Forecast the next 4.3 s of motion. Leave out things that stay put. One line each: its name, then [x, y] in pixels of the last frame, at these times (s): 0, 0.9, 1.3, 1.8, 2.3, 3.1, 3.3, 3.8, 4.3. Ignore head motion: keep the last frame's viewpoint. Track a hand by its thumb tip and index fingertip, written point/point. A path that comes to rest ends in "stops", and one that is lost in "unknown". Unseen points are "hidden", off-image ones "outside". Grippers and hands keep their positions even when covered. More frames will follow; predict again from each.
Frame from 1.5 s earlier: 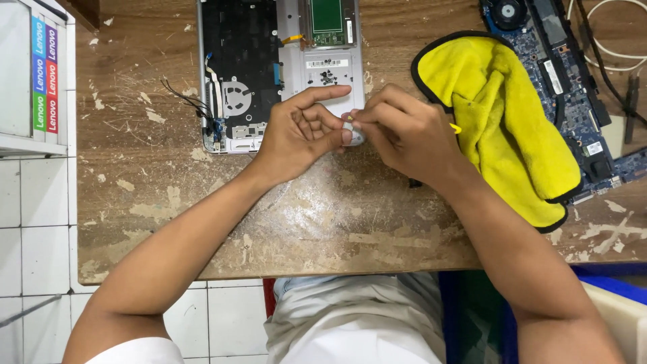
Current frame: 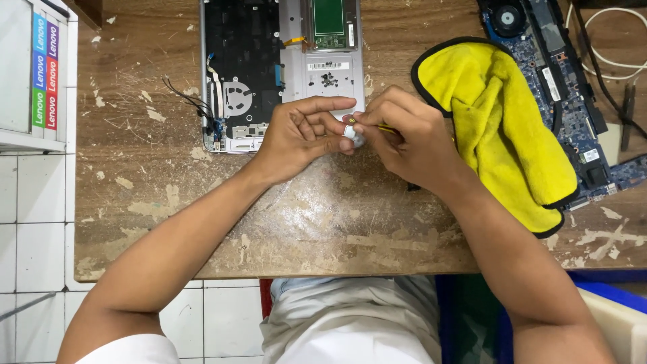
small yellow-handled tool: [392, 130] [389, 132] [389, 129] [386, 133] [385, 134] [443, 126] [437, 131] [443, 130] [419, 171]
small silver casing fragment: [349, 129] [348, 127] [349, 131] [346, 123] [348, 120] [347, 135] [348, 135] [342, 126] [331, 108]
left hand: [351, 145]/[353, 101] [353, 141]/[353, 102] [350, 149]/[356, 110] [351, 143]/[350, 104] [351, 143]/[346, 104] [344, 127]/[345, 114] [346, 135]/[349, 118] [340, 122]/[339, 105] [330, 106]/[339, 91]
right hand: [357, 121]/[362, 126] [357, 123]/[359, 128] [358, 119]/[361, 128] [352, 123]/[357, 127] [350, 126]/[355, 131] [360, 159]/[367, 161] [351, 156]/[357, 160] [356, 163]/[356, 164] [382, 108]/[382, 98]

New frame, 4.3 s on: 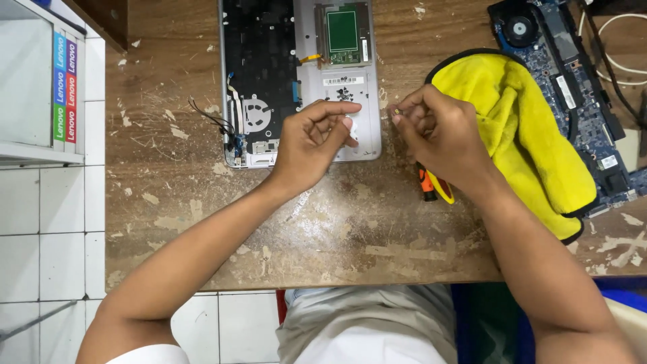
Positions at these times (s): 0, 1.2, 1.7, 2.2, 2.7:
small yellow-handled tool: [437, 182] hidden [400, 154] stops
small silver casing fragment: [349, 123] [355, 141] [355, 135] [354, 142] [358, 142]
left hand: [347, 121]/[356, 107] [352, 134]/[365, 132] [347, 128]/[361, 124] [356, 141]/[369, 131] [362, 158]/[369, 110]
right hand: [398, 121]/[398, 111] [368, 147]/[372, 153] [372, 143]/[377, 152] [359, 144]/[363, 147] [355, 145]/[360, 149]

